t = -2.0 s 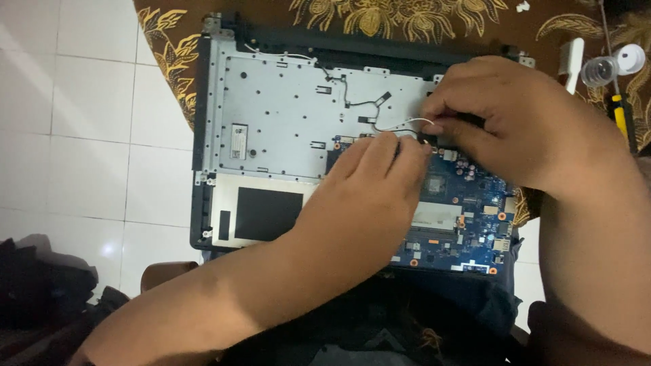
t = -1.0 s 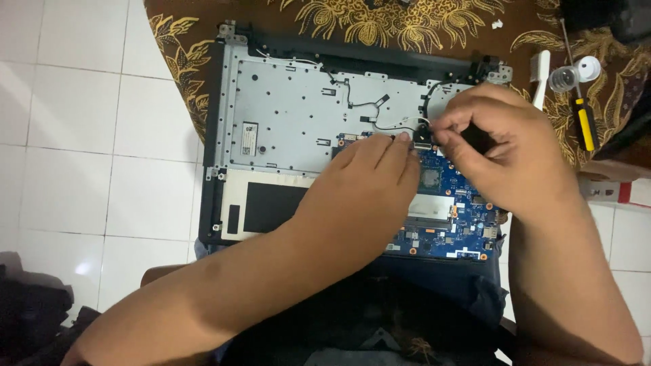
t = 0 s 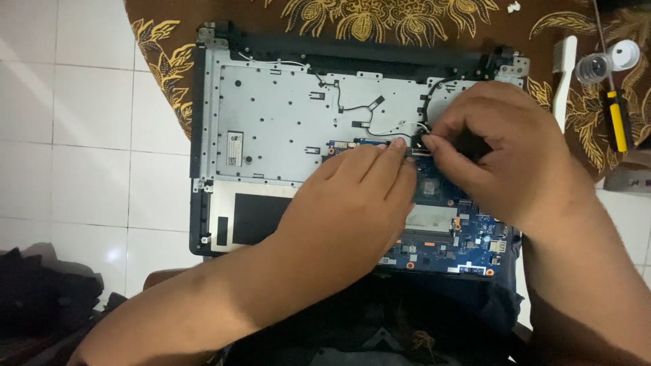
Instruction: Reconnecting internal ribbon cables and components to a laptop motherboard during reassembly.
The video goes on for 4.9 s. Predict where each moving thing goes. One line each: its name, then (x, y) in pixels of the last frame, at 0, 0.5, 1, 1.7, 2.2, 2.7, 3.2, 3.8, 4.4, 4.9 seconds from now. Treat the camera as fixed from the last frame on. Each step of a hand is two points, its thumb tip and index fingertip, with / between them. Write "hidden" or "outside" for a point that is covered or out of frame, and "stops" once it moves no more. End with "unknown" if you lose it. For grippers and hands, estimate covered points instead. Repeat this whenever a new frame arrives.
left hand: (408, 200)/(413, 161) (414, 204)/(409, 164) (415, 206)/(416, 143) (416, 204)/(418, 148) (417, 206)/(419, 147) (413, 210)/(416, 149) (405, 214)/(409, 159) (403, 212)/(410, 158) (401, 209)/(409, 157) (398, 239)/(400, 166)
right hand: (430, 139)/(441, 148) (437, 154)/(430, 143) (446, 157)/(430, 149) (485, 151)/(446, 146) (455, 173)/(427, 150) (481, 147)/(436, 123) (450, 147)/(416, 128) (420, 134)/(432, 144) (445, 144)/(437, 144) (511, 215)/(528, 157)

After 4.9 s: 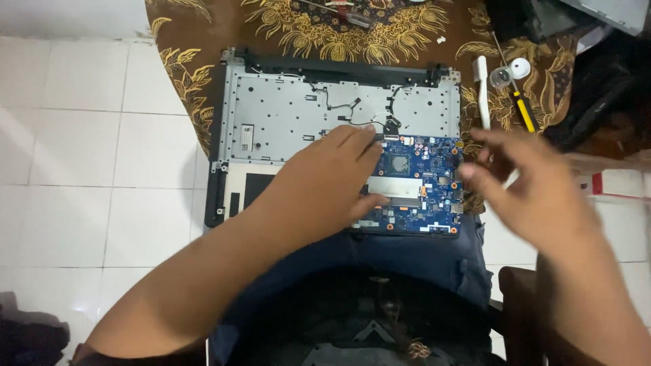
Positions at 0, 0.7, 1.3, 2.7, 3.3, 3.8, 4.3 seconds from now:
left hand: (383, 203)/(379, 146) (360, 244)/(383, 153) (364, 237)/(381, 155) (375, 219)/(383, 167) (389, 212)/(402, 174) (406, 230)/(403, 228) (395, 197)/(392, 206)
right hand: (462, 175)/(468, 135) (440, 223)/(473, 140) (435, 236)/(471, 161) (505, 88)/(506, 94) (505, 98)/(508, 99) (405, 235)/(418, 234) (529, 120)/(546, 118)

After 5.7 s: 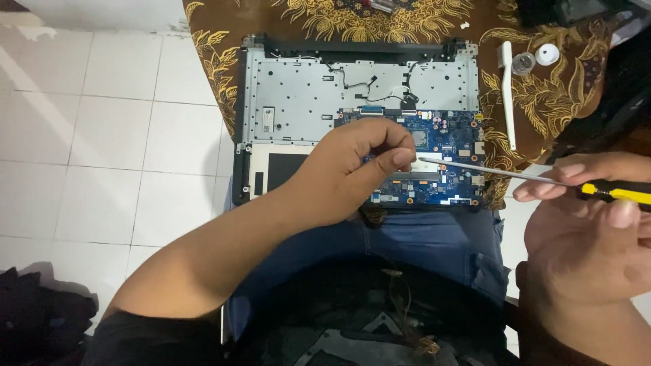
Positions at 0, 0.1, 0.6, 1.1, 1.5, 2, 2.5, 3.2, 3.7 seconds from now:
yellow and black screwdriver: (588, 189) (585, 187) (568, 160) (546, 135) (557, 128) outside (589, 62) (585, 67) (558, 63)
tiny screw: (417, 159) (417, 159) (415, 158) (413, 151) (427, 142) (503, 101) (487, 107) (484, 113) (480, 111)
left hand: (407, 151)/(404, 168) (409, 152)/(405, 168) (406, 154)/(405, 161) (406, 155)/(406, 155) (415, 174)/(410, 132) (406, 228)/(411, 135) (403, 220)/(410, 133) stops
right hand: (619, 201)/(578, 177) (615, 198)/(576, 177) (594, 165)/(621, 140) (575, 137)/(595, 123) (585, 131)/(608, 115) outside (622, 55)/(591, 68) (624, 54)/(588, 70) (582, 51)/(576, 64)

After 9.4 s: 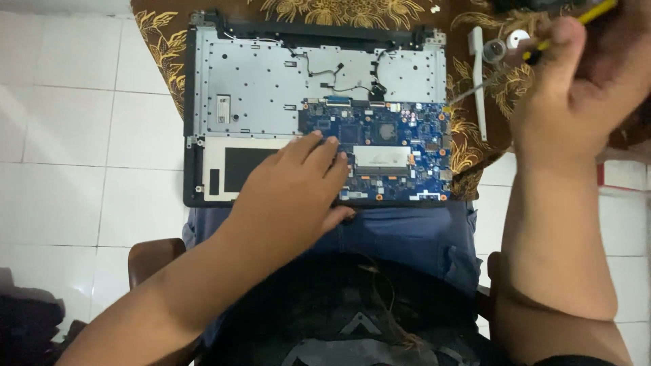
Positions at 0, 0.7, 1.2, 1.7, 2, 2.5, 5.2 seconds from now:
yellow and black screwdriver: (531, 56) (519, 65) (503, 79) (473, 94) (466, 92) (462, 91) hidden
left hand: (348, 217)/(345, 160) (346, 214)/(343, 158) (343, 207)/(340, 155) (347, 205)/(336, 143) (349, 195)/(320, 125) (307, 145)/(293, 120) (293, 139)/(297, 122)
right hand: (583, 25)/outside (549, 29)/(562, 15) (476, 89)/(475, 78) (450, 112)/(449, 106) (442, 110)/(442, 102) (441, 100)/(441, 100) (507, 58)/(507, 61)

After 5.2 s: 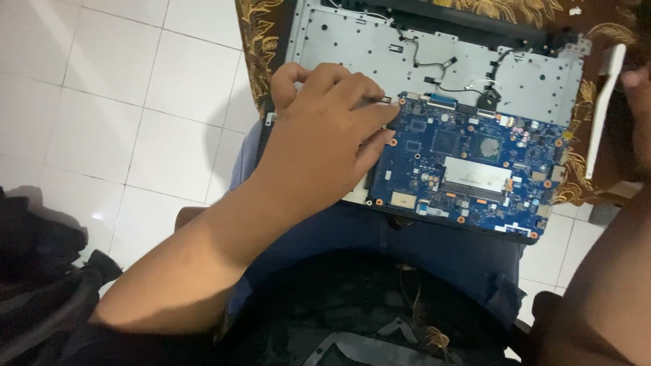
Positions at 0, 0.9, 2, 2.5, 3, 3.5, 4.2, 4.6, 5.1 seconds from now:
yellow and black screwdriver: hidden (633, 267) outside outside (635, 237) (635, 173) outside (554, 51) (543, 45)
tiny screw: hidden hidden hidden (441, 174) (438, 171) (444, 175) (476, 103) (414, 92) (414, 92)
left hand: (386, 131)/(395, 113) (487, 239)/(502, 228) (422, 159)/(425, 185) (426, 161)/(433, 181) (425, 160)/(427, 176) (450, 195)/(444, 181) (439, 213)/(393, 160) (408, 219)/(410, 128) (393, 170)/(412, 128)
right hand: (626, 78)/(623, 80) (590, 232)/(561, 227) (552, 293)/(627, 257) (644, 248)/(648, 245) (650, 237)/(637, 225) outside outside (566, 29)/(561, 31) (550, 22)/(551, 25)

